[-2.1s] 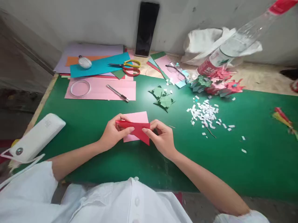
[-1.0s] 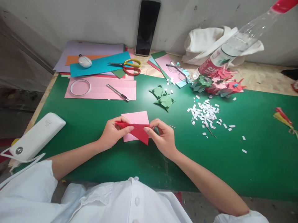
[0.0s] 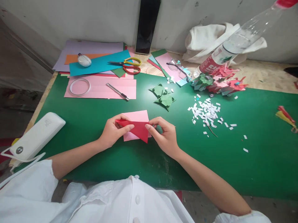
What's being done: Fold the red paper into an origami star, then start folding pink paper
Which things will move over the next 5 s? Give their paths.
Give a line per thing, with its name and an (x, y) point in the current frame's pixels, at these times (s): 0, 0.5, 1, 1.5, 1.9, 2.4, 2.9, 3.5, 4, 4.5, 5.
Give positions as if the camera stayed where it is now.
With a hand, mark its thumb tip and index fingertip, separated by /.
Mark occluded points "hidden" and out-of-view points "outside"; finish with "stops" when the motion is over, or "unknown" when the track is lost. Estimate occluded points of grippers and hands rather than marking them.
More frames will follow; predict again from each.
red paper square: (137, 129) (137, 129) (138, 133) (139, 136) (139, 136) (139, 137) (139, 137) (139, 137) (138, 136) (141, 126) (140, 127)
left hand: (135, 125)/(129, 123) (135, 124)/(129, 121) (133, 127)/(137, 123) (136, 130)/(137, 131) (135, 129)/(136, 130) (136, 131)/(137, 132) (136, 131)/(136, 132) (137, 132)/(136, 132) (136, 130)/(136, 130) (139, 137)/(140, 126) (138, 143)/(140, 126)
right hand: (147, 124)/(147, 127) (147, 123)/(147, 128) (145, 124)/(146, 129) (143, 127)/(146, 129) (143, 128)/(146, 130) (142, 127)/(142, 130) (142, 127)/(141, 131) (143, 127)/(139, 129) (142, 125)/(140, 128) (144, 115)/(144, 119) (143, 115)/(143, 119)

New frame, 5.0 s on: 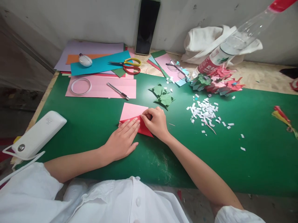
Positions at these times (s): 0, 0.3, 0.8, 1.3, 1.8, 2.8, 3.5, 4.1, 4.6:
left hand: (138, 141)/(140, 125) (142, 156)/(140, 126) (149, 167)/(154, 140) (148, 164)/(146, 134) (147, 165)/(147, 135) (131, 126)/(126, 123) (131, 134)/(136, 129) (134, 130)/(134, 126) (130, 128)/(132, 129)
right hand: (143, 115)/(143, 118) (143, 115)/(143, 119) (142, 115)/(143, 118) (142, 114)/(142, 118) (142, 114)/(142, 118) (142, 116)/(142, 114) (146, 130)/(141, 133) (147, 130)/(148, 134) (146, 123)/(147, 126)

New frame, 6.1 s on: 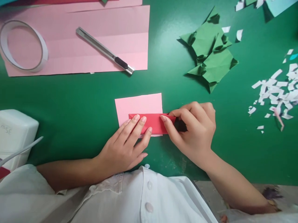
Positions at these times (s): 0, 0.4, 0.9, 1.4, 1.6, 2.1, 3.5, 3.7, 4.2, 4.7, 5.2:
red paper square: (152, 124) (152, 124) (152, 123) (151, 123) (151, 123) (151, 123) (150, 134) (151, 136) (149, 129) (152, 133) (153, 126)
small pink paper square: (140, 111) (140, 111) (140, 111) (140, 111) (140, 111) (140, 111) (140, 111) (140, 111) (141, 103) (160, 107) (159, 105)
left hand: (148, 148)/(149, 129) (146, 149)/(149, 129) (145, 150)/(148, 128) (148, 157)/(150, 128) (148, 158)/(154, 131) (132, 148)/(132, 135) (123, 138)/(132, 137) (121, 133)/(138, 127) (131, 132)/(137, 132) (130, 141)/(141, 135) (124, 139)/(128, 137)
right hand: (164, 113)/(171, 118) (164, 113)/(171, 118) (154, 139)/(152, 137) (162, 144)/(159, 133) (169, 145)/(165, 133) (164, 135)/(168, 141) (166, 139)/(161, 140) (162, 152)/(160, 148) (160, 145)/(153, 141) (157, 146)/(155, 144) (157, 119)/(158, 122)

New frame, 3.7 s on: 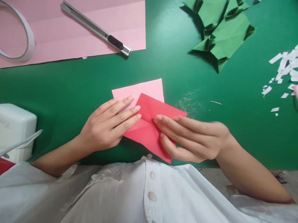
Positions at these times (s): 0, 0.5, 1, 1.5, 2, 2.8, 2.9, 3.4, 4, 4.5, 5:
red paper square: (153, 125) (150, 117) (154, 122) (155, 114) (154, 114) (153, 113) (153, 113) (154, 112) stops
small pink paper square: (137, 93) (141, 90) (161, 94) stops
left hand: (121, 123)/(139, 116) (132, 122)/(138, 122) (131, 131)/(143, 124) (125, 129)/(128, 127) (134, 140)/(147, 123) (134, 141)/(147, 124) (134, 140)/(147, 124) (146, 153)/(152, 121) (148, 152)/(154, 120) (146, 147)/(154, 121) (141, 141)/(153, 123)
right hand: (165, 140)/(163, 136) (163, 134)/(155, 129) (160, 134)/(157, 133) (158, 106)/(160, 110) (158, 103)/(161, 107) (159, 101)/(160, 106) (159, 101)/(159, 106) (160, 102)/(168, 103) (172, 98)/(173, 102) (166, 102)/(176, 94) (157, 116)/(158, 99)

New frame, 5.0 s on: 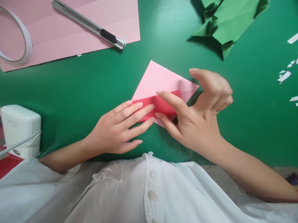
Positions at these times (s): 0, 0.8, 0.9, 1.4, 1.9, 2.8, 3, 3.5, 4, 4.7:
red paper square: (156, 106) (156, 107) (155, 107) (156, 112) (153, 105) (152, 100) stops
left hand: (142, 137)/(152, 119) (127, 125)/(132, 123) (125, 124)/(134, 126) (130, 124)/(144, 117) (130, 133)/(139, 118) (136, 141)/(147, 123) (136, 141)/(147, 122) (136, 143)/(147, 121) (138, 146)/(148, 121) (150, 148)/(154, 119)
right hand: (157, 112)/(157, 93) (163, 118)/(170, 85) (159, 120)/(168, 89) (160, 114)/(163, 108) (166, 121)/(170, 123) (159, 104)/(164, 108) (160, 103)/(165, 108) (158, 104)/(166, 108) (164, 107)/(176, 108) (167, 102)/(178, 104)

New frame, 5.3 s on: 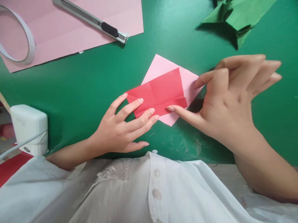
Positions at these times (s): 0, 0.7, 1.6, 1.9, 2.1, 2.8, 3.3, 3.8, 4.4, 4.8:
red paper square: (157, 95) (157, 96) (158, 99) (160, 102) (166, 98) (161, 90) (158, 108) (158, 105) stops
small pink paper square: (165, 68) (165, 68) (165, 68) (167, 78) (175, 73) (173, 109) (164, 112) (164, 119) stops
left hand: (150, 142)/(156, 117) (136, 136)/(138, 124) (134, 135)/(143, 126) (137, 133)/(145, 118) (136, 128)/(145, 114) (137, 126)/(144, 105) (137, 128)/(142, 111) (138, 130)/(146, 114) (144, 138)/(152, 116) (149, 142)/(154, 116)
right hand: (166, 110)/(192, 85) (173, 103)/(202, 74) (163, 110)/(163, 78) (171, 97)/(169, 91) (187, 94)/(174, 101) (174, 97)/(174, 105) (160, 119)/(158, 121) (155, 106)/(160, 109) (166, 102)/(175, 106) (165, 100)/(174, 104)

